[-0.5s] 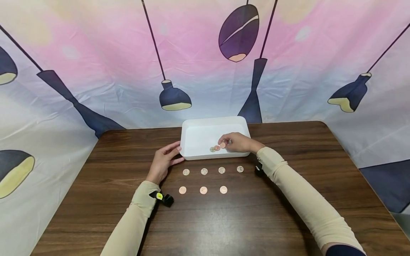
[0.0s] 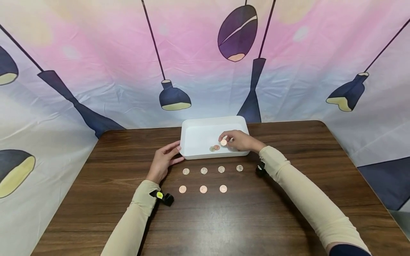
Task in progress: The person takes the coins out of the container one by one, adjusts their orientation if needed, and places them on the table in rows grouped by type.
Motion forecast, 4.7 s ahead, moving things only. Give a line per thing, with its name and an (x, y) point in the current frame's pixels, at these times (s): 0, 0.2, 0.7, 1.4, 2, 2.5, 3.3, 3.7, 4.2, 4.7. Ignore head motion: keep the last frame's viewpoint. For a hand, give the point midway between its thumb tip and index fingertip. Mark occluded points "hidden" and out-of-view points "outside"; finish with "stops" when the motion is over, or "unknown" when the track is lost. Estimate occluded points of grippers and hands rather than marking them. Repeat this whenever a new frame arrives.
copper coin: (224, 142) (226, 143) (234, 149) (243, 181) (243, 185) stops
right hand: (218, 143) (221, 144) (229, 149) (238, 183) (238, 186) (238, 187) (226, 144) (216, 144) (210, 148) (213, 143)

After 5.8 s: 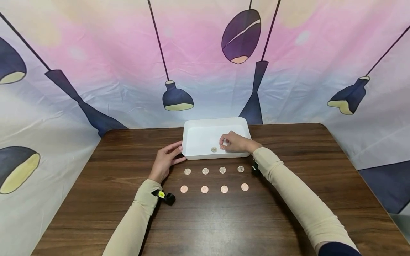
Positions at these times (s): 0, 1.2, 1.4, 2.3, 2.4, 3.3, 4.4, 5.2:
copper coin: (225, 144) (223, 149) (222, 149) (227, 146) (230, 144) (256, 168) (262, 185) (263, 186)
right hand: (217, 148) (216, 151) (216, 151) (221, 145) (224, 144) (251, 168) (257, 186) (246, 163)

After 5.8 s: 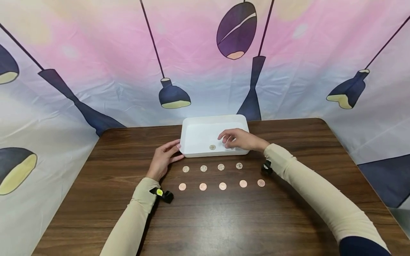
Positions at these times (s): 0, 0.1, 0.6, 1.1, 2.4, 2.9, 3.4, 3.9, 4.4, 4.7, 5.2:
pale gold coin: (212, 147) (212, 147) (212, 147) (213, 147) (218, 140) (218, 140) (219, 142) (219, 141) (220, 143) (221, 143) (235, 143)
right hand: (217, 144) (214, 144) (207, 147) (209, 148) (214, 140) (214, 142) (216, 144) (213, 144) (214, 145) (215, 144) (230, 144)

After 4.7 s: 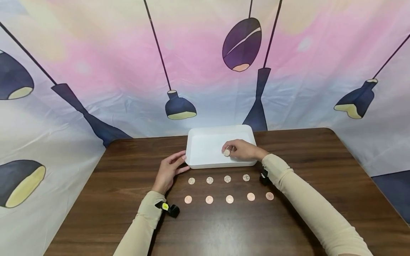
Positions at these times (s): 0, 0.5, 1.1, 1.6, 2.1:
pale gold coin: (227, 153) (242, 153) (267, 171) (264, 173) (263, 174)
right hand: (221, 154) (237, 154) (262, 172) (259, 173) (259, 175)

